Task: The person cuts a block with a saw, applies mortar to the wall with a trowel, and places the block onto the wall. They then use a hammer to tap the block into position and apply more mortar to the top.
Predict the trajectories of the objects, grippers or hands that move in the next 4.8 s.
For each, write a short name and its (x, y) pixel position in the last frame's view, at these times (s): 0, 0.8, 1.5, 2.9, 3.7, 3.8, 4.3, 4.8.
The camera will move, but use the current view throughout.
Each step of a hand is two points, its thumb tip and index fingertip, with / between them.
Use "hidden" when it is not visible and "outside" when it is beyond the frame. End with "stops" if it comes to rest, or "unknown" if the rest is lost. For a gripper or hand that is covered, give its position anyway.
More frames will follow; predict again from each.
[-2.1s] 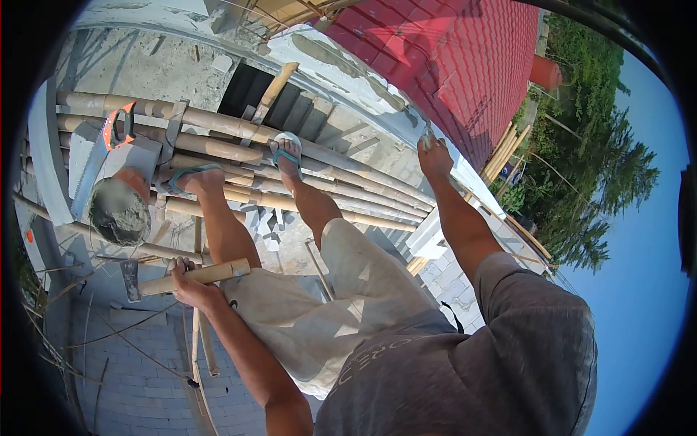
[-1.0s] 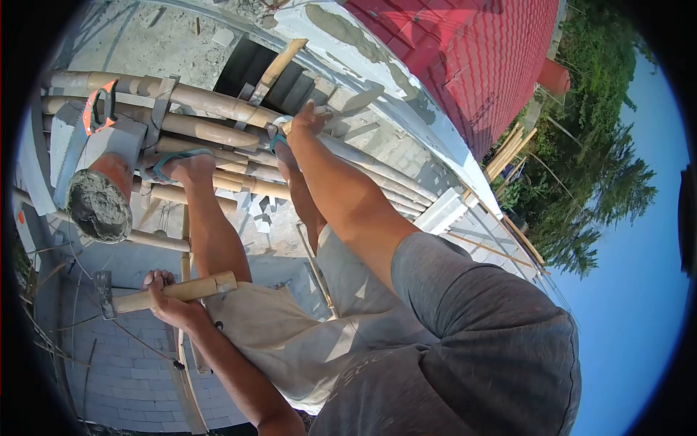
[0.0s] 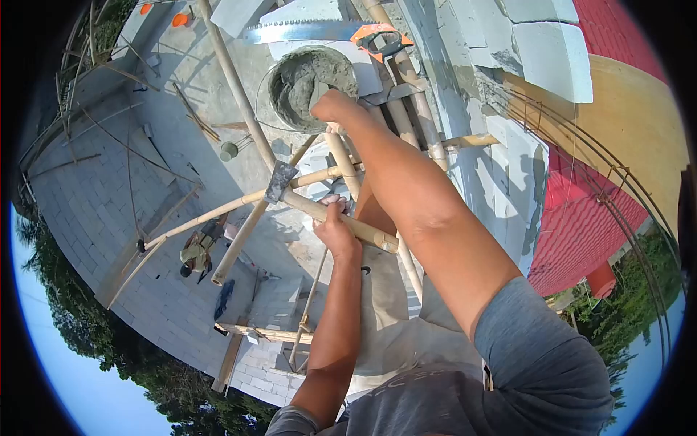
trowel with wooden handle: (322, 101) (465, 205) (513, 287) (502, 293) (460, 213) (457, 192) (383, 127) (345, 107)
hatchet-style hammer with bamboo handle: (325, 214) (315, 195) (314, 196) (318, 197) (313, 194) (322, 196) (331, 202) (335, 146)
left hand: (337, 197)/(334, 194) (342, 184)/(340, 176) (345, 185)/(341, 177) (351, 187)/(346, 177) (350, 185)/(346, 177) (354, 186)/(352, 179) (344, 192)/(340, 188) (337, 129)/(346, 130)
right hand: (323, 107)/(326, 105) (472, 238)/(480, 221) (509, 286)/(515, 290) (498, 278)/(503, 292) (463, 195)/(470, 208) (458, 188)/(469, 195) (391, 172)/(400, 142) (365, 140)/(378, 119)

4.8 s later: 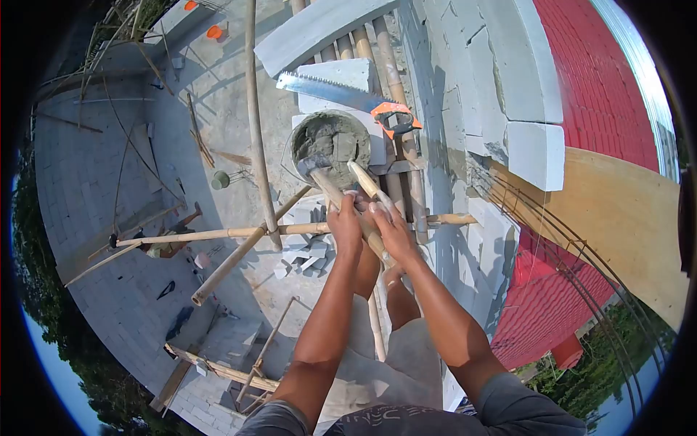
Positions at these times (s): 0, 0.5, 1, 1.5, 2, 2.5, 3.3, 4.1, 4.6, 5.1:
hatchet-style hammer with bamboo handle: (344, 205) (376, 103) (360, 108) stops
long white aerated concrete block: (321, 27) (321, 27) (321, 27) (321, 27) (296, 33) (303, 35) (278, 61) outside outside outside
hand saw with orange handle: (348, 98) (348, 98) (348, 98) (333, 96) (343, 98) stops
left hand: (351, 191)/(357, 194) (314, 106)/(323, 104) (270, 80)/(270, 90) (281, 87)/(281, 88) (268, 60)/(266, 69) (272, 52)/(276, 63) (249, 91)/(248, 108) (326, 378)/(313, 370) (415, 363)/(402, 341) (421, 362)/(391, 325)
right hand: (373, 205)/(384, 190) (390, 118)/(400, 115) (375, 105)/(382, 98) (365, 78)/(379, 66) (355, 73)/(374, 58) (335, 20)/(347, 24) (366, 60)/(365, 67) (450, 333)/(432, 317) (463, 363)/(450, 351) (466, 407)/(453, 394)

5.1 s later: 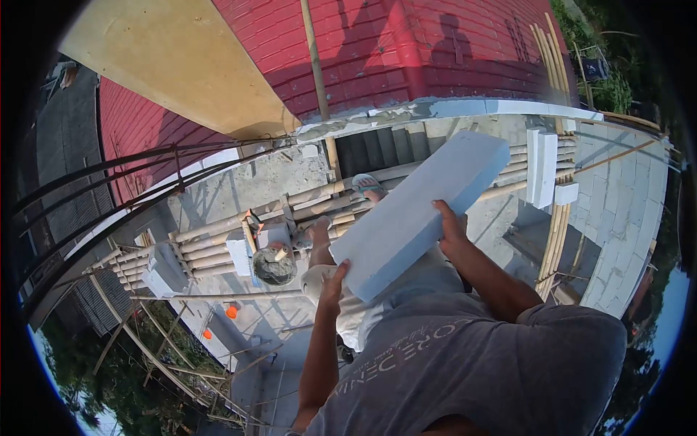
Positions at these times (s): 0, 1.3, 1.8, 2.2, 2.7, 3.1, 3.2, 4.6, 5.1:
long white aerated concrete block: (419, 213) (398, 89) (351, 93) (342, 108) (338, 122) (337, 124) (337, 124) (347, 115) (345, 114)
left hand: (346, 262)/(336, 267) (298, 272)/(300, 274) (316, 288)/(312, 289) (321, 288)/(318, 289) (326, 285)/(324, 287) (327, 283)/(325, 285) (328, 282)/(325, 284) (324, 283)/(323, 284) (321, 283)/(321, 284)
right hand: (433, 200)/(439, 196) (425, 116)/(429, 78) (402, 105)/(387, 75) (384, 113)/(367, 87) (374, 123)/(357, 100) (372, 124)/(352, 103) (372, 124)/(352, 103) (375, 123)/(357, 99) (375, 122)/(358, 98)

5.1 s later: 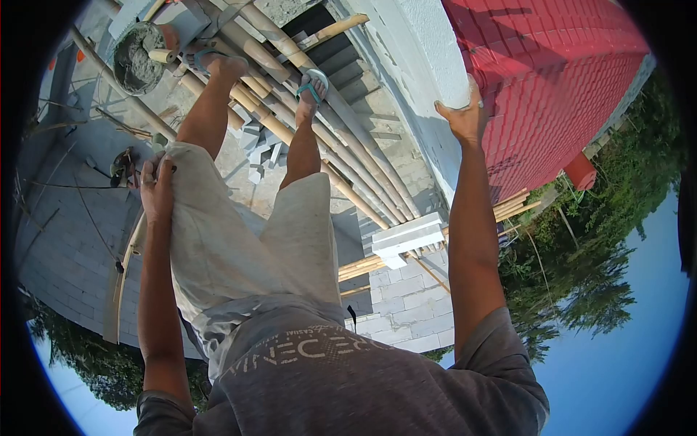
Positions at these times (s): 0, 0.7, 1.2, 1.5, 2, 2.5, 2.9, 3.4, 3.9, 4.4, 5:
left hand: (164, 154)/(164, 149) (451, 46)/(426, 40) (447, 48)/(410, 33) (460, 50)/(385, 13) (447, 46)/(427, 45) (452, 49)/(385, 16) (445, 49)/(382, 12) (441, 49)/(382, 14) (441, 51)/(381, 14) (375, 47)/(343, 19) (153, 52)/(152, 52)
right hand: (437, 100)/(466, 73) (437, 99)/(464, 78) (439, 102)/(463, 75) (438, 103)/(464, 75) (438, 104)/(463, 76) (447, 111)/(473, 86) (434, 101)/(472, 76) (433, 94)/(471, 77) (431, 95)/(471, 76) (430, 84)/(469, 71) outside

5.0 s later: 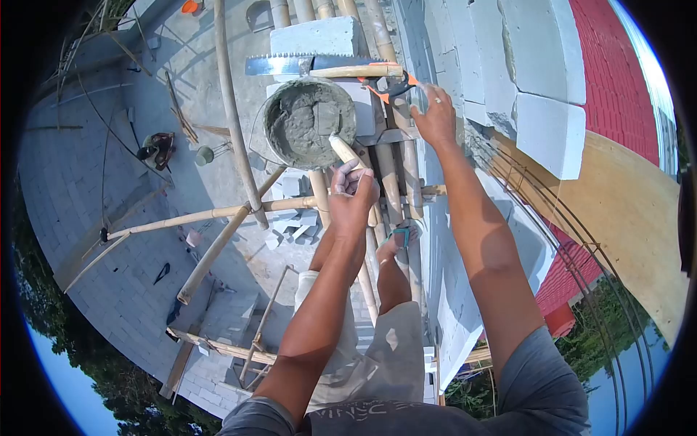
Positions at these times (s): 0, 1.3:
hatchet-style hammer with bamboo handle: (346, 71) (465, 298)
left hand: (371, 170)/(358, 159) (491, 269)/(485, 234)
right hand: (415, 104)/(424, 82) (452, 335)/(473, 315)

